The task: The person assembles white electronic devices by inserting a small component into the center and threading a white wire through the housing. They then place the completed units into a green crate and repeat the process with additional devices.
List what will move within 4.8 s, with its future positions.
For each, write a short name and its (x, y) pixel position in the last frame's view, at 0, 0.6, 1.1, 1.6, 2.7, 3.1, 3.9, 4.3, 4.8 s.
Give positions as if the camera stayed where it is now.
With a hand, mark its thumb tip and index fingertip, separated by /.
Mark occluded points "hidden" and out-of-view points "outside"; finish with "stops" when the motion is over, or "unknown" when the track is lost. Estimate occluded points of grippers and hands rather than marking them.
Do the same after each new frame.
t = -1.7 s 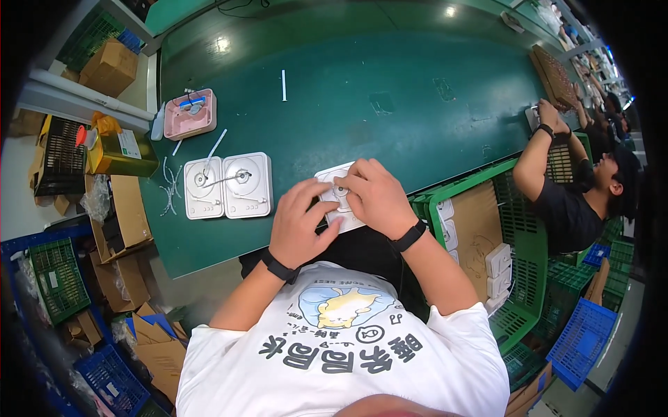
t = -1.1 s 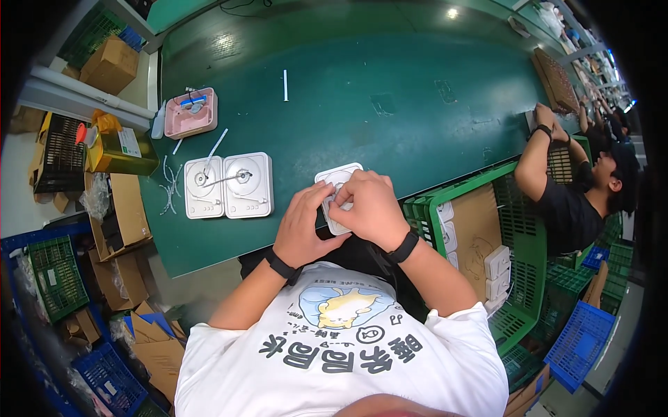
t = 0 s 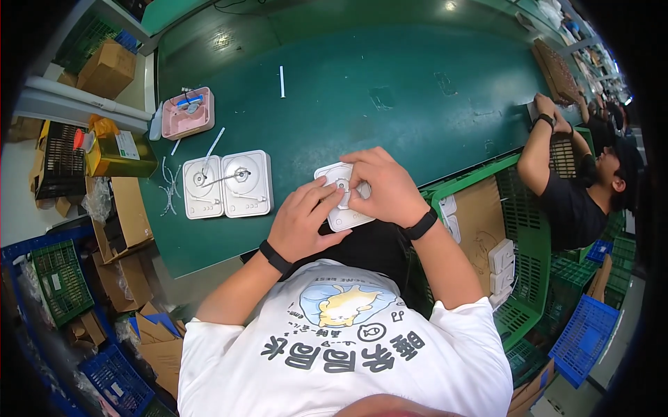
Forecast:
white turntable-shaped device: (343, 195) (344, 201) (330, 209) (336, 203) (484, 101) (495, 102) stops
white turntable-shaped device: (246, 183) (246, 183) (246, 183) (246, 183) (249, 180) (261, 172) (326, 204) (329, 194) (329, 194)
left hand: (341, 230)/(343, 193) (348, 226)/(349, 190) (337, 199)/(335, 194) (337, 196)/(333, 182) (270, 210)/(254, 175) (275, 204)/(252, 166) (330, 237)/(307, 167) (333, 229)/(303, 167) (335, 227)/(306, 167)
right hand: (355, 193)/(360, 188) (355, 189)/(358, 179) (354, 192)/(364, 182) (354, 196)/(362, 184) (444, 106)/(472, 91) (305, 191)/(297, 166) (342, 207)/(326, 193) (338, 189)/(328, 181) (334, 179)/(333, 173)

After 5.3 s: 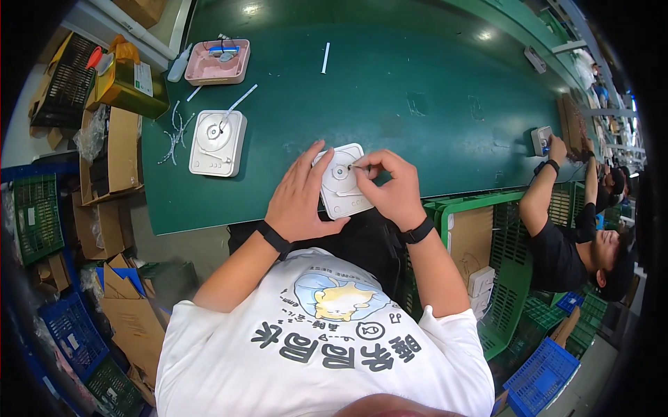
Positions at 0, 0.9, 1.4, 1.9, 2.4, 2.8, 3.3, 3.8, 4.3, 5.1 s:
left hand: (341, 216)/(331, 150) (343, 215)/(333, 151) (344, 215)/(334, 151) (349, 187)/(350, 157) (357, 170)/(355, 159) (346, 158)/(344, 155) (340, 160)/(340, 151) (337, 162)/(335, 154) (327, 187)/(325, 179) (340, 215)/(333, 165)
right hand: (356, 173)/(358, 165) (354, 173)/(359, 164) (354, 174)/(359, 163) (355, 171)/(361, 153) (355, 170)/(364, 146) (351, 167)/(359, 148) (349, 164)/(356, 152) (352, 167)/(354, 157) (356, 177)/(341, 166) (341, 188)/(345, 183)

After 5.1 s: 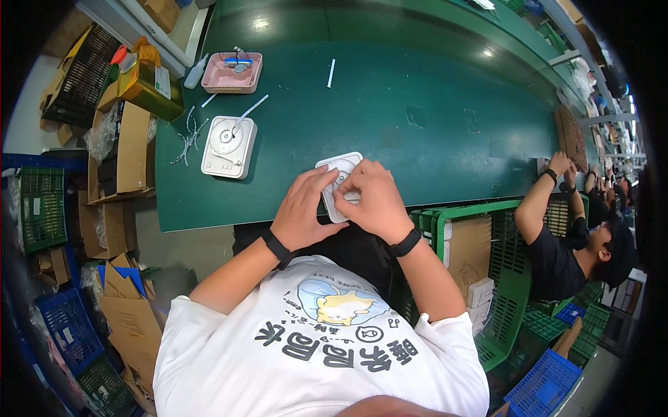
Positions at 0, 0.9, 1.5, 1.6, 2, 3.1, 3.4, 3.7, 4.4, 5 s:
white turntable-shaped device: (343, 187) (353, 181) (356, 190) (356, 190) (355, 182) (373, 196) (341, 213) (329, 211) (351, 197) (344, 200)
left hand: (341, 222)/(335, 173) (330, 220)/(341, 185) (324, 201)/(327, 187) (327, 198)/(326, 190) (324, 187)/(325, 175) (325, 203)/(319, 166) (329, 204)/(330, 178) (334, 219)/(340, 185) (339, 212)/(344, 181) (329, 208)/(336, 178)
right hand: (342, 195)/(347, 190) (352, 186)/(354, 179) (345, 188)/(354, 182) (347, 187)/(355, 181) (346, 187)/(354, 181) (341, 208)/(340, 171) (345, 213)/(336, 179) (352, 211)/(361, 187) (353, 205)/(361, 187) (345, 209)/(351, 187)

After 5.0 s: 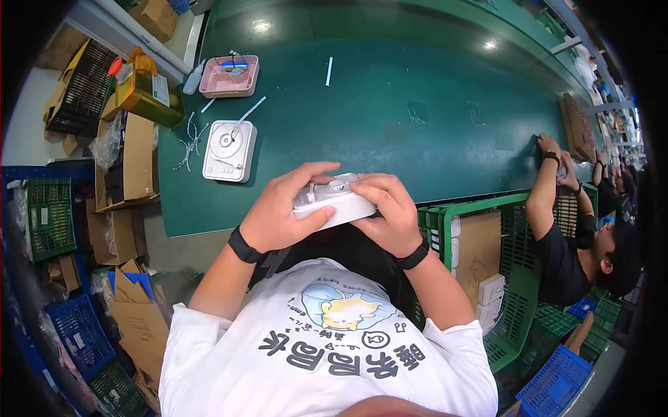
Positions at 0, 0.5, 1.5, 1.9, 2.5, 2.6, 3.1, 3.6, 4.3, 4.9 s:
white turntable-shaped device: (334, 201) (347, 216) (527, 134) (527, 134) (527, 134) (527, 134) (527, 134) (527, 134) hidden hidden
white turntable-shaped device: (230, 151) (230, 151) (340, 180) (346, 187) stops
left hand: (331, 208)/(338, 177) (301, 177)/(319, 170) (344, 213)/(326, 149) (352, 213)/(331, 156) (353, 216)/(336, 160) (354, 216)/(336, 161) (353, 216)/(338, 161) (353, 216)/(342, 165) (346, 201)/(339, 162) (332, 191)/(324, 189)
right hand: (350, 209)/(354, 186) (350, 209)/(352, 164) (348, 179)/(356, 153) (351, 174)/(358, 160) (358, 180)/(358, 171) (356, 183)/(357, 175) (355, 183)/(358, 177) (359, 187)/(359, 179) (354, 177)/(356, 163) (357, 181)/(344, 171)

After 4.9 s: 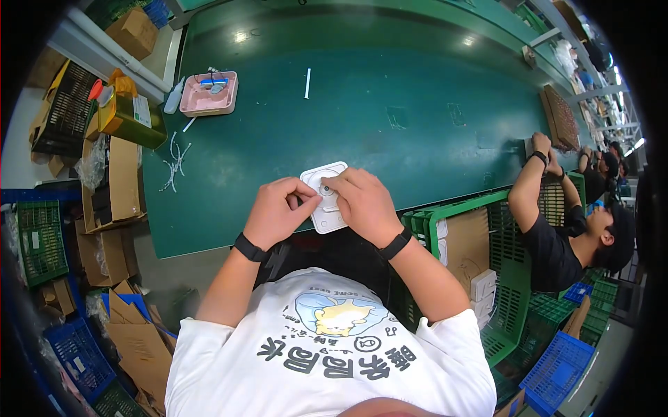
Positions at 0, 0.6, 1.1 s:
left hand: (316, 204)/(308, 202) (330, 228)/(321, 180) (332, 230)/(323, 183)
right hand: (340, 192)/(327, 183) (323, 207)/(325, 198) (342, 197)/(347, 192)

